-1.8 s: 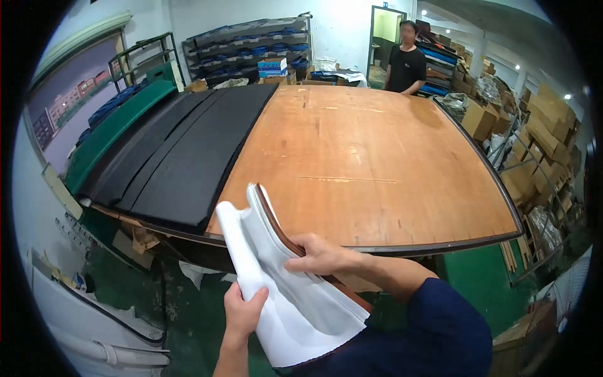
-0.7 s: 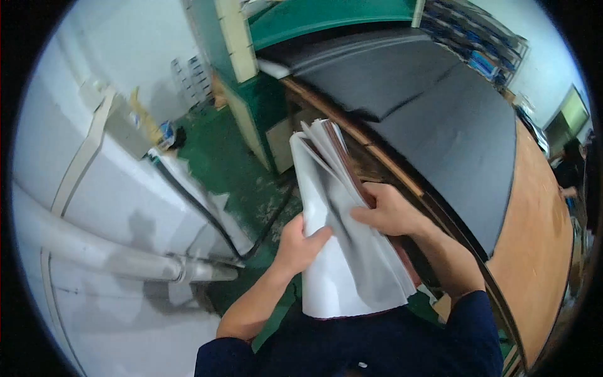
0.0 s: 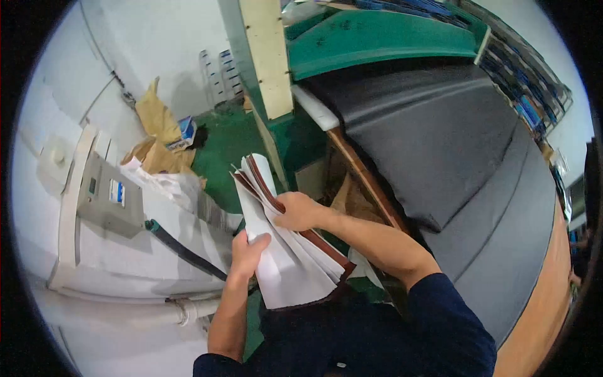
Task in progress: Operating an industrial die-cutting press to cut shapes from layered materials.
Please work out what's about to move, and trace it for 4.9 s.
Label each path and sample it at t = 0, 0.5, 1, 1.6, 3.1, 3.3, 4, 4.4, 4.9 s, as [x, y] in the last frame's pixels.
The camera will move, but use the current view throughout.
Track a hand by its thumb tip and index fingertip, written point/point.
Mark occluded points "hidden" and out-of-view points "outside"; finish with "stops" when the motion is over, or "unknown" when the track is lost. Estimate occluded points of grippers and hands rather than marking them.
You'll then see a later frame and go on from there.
stack of white-backed brown leather sheets: [287, 240] [264, 187] [231, 141] [207, 96] [303, 26] [308, 32] [312, 39] [329, 34] [339, 38]
left hand: [268, 237]/[266, 231] [255, 185]/[253, 182] [229, 140]/[231, 141] [205, 96]/[206, 95] [308, 21]/[314, 23] [315, 28]/[322, 31] [323, 33]/[327, 40] [341, 27]/[347, 33] [350, 34]/[357, 40]
right hand: [278, 220]/[281, 212] [261, 169]/[265, 166] [232, 130]/[238, 130] [209, 88]/[213, 89] [302, 23]/[306, 26] [304, 29]/[308, 32] [303, 36]/[302, 46] [321, 32]/[324, 39] [332, 35]/[333, 43]

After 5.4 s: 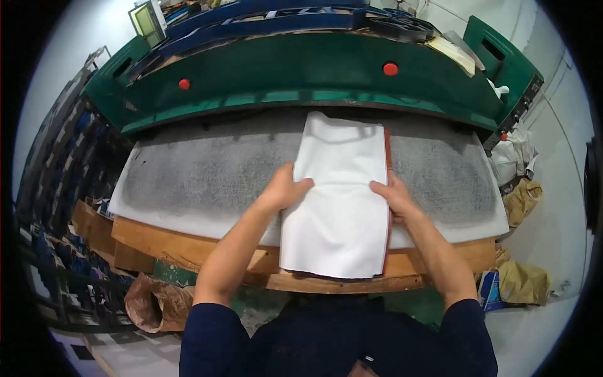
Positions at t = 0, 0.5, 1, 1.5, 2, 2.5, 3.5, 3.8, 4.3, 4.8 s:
stack of white-backed brown leather sheets: [339, 196] [326, 199] [319, 193] [323, 198] [296, 193] [286, 198] [285, 192] [284, 193] [280, 189] [280, 185]
left hand: [310, 182]/[298, 173] [333, 173]/[311, 155] [370, 174]/[349, 170] [337, 158]/[332, 161] [211, 148]/[214, 145] [222, 157]/[222, 158] [231, 134]/[227, 121] [237, 130]/[231, 129] [232, 131]/[233, 127] [225, 148]/[224, 148]
right hand: [371, 183]/[370, 172] [351, 184]/[352, 177] [346, 193]/[346, 181] [355, 180]/[353, 182] [359, 182]/[357, 174] [365, 179]/[366, 176] [371, 177]/[373, 172] [374, 174]/[375, 171] [368, 173]/[370, 167] [368, 170]/[370, 164]

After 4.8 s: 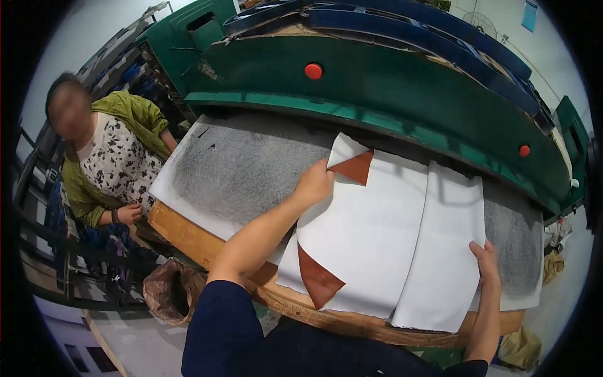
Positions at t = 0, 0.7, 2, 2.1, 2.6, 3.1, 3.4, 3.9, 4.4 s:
stack of white-backed brown leather sheets: [391, 238] [355, 220] [355, 219] [355, 216] [351, 218] [337, 228] [343, 223] [365, 223] [381, 199]
left hand: [330, 172]/[325, 168] [279, 145]/[284, 140] [286, 127]/[284, 120] [287, 125]/[286, 118] [292, 126]/[283, 118] [283, 177]/[274, 161] [281, 179]/[276, 172] [272, 178]/[268, 175] [273, 154]/[268, 160]
right hand: [473, 244]/[472, 235] [448, 215]/[446, 209] [443, 181]/[444, 176] [444, 179]/[444, 176] [443, 182]/[444, 179] [381, 212]/[402, 195] [387, 207]/[398, 199] [473, 202]/[473, 200] [482, 190]/[481, 193]

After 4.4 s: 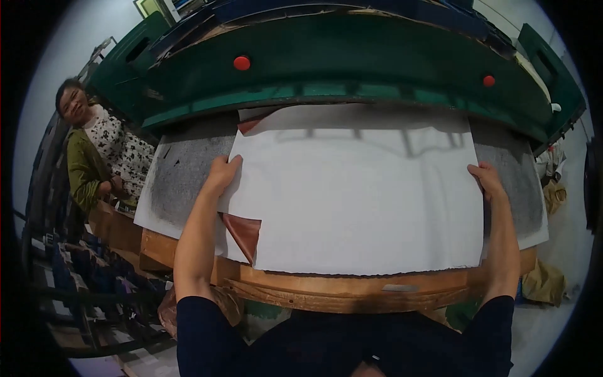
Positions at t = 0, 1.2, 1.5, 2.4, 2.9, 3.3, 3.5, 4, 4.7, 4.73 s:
stack of white-backed brown leather sheets: [356, 190] [365, 205] [368, 203] [366, 205] [371, 203] [359, 207] [359, 211] [364, 203] [342, 214] [338, 210]
left hand: [238, 159]/[235, 164] [250, 146]/[237, 137] [252, 121]/[242, 116] [262, 129]/[257, 119] [237, 108]/[235, 103] [239, 125]/[228, 128] [247, 150]/[239, 147] [245, 268]/[247, 250] [269, 145]/[265, 132] [270, 141]/[265, 125]
right hand: [468, 167]/[468, 169] [479, 177]/[481, 182] [480, 181]/[482, 186] [485, 182]/[485, 186] [485, 183]/[486, 188] [486, 183]/[488, 188] [487, 182]/[490, 188] [490, 172]/[488, 173] [441, 236]/[415, 183] [441, 264]/[411, 192]

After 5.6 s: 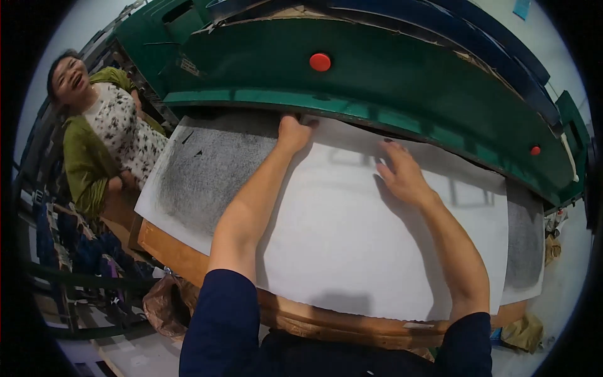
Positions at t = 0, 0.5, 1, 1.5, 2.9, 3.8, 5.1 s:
stack of white-backed brown leather sheets: [377, 221] [368, 219] [375, 223] [364, 228] [400, 236] stops
blue oval cutting die: [452, 26] [452, 26] [452, 26] [452, 26] [433, 10] [475, 35] [412, 236]
left hand: [315, 123]/[303, 109] [313, 126]/[306, 114] [313, 133]/[305, 119] [304, 157]/[295, 137] outside outside [333, 241]/[320, 234]
right hand: [383, 165]/[384, 144] [352, 157]/[351, 144] [350, 159]/[351, 146] [348, 159]/[354, 142] [471, 38]/[483, 43] [556, 70]/[558, 82] [454, 266]/[458, 268]

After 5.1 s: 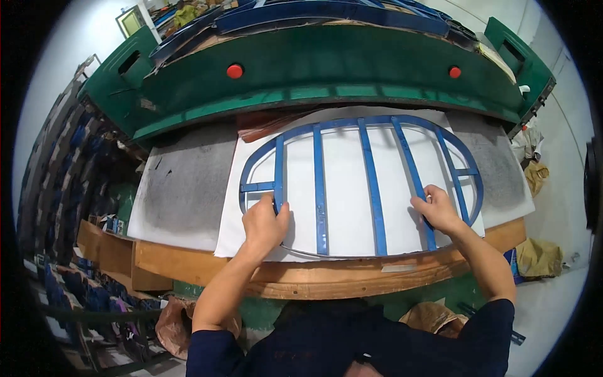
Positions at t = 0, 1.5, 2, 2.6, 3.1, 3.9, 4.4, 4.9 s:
stack of white-backed brown leather sheets: [349, 188] [349, 188] [345, 196] [358, 197] [358, 187] [349, 193] stops
blue oval cutting die: [358, 184] [350, 176] [349, 181] [361, 178] [357, 172] [356, 175] [351, 179] [359, 181]
left hand: [284, 206]/[273, 204] [280, 187]/[266, 183] [255, 125]/[253, 129] [309, 176]/[298, 145] [346, 242]/[346, 232] [349, 251]/[354, 223] [252, 166]/[249, 152] [242, 166]/[242, 155]
right hand: [414, 201]/[420, 203] [403, 191]/[413, 194] [408, 186]/[415, 192] [406, 185]/[414, 185] [400, 181]/[407, 177] [404, 184]/[412, 182] [404, 190]/[413, 195] [403, 191]/[410, 194]

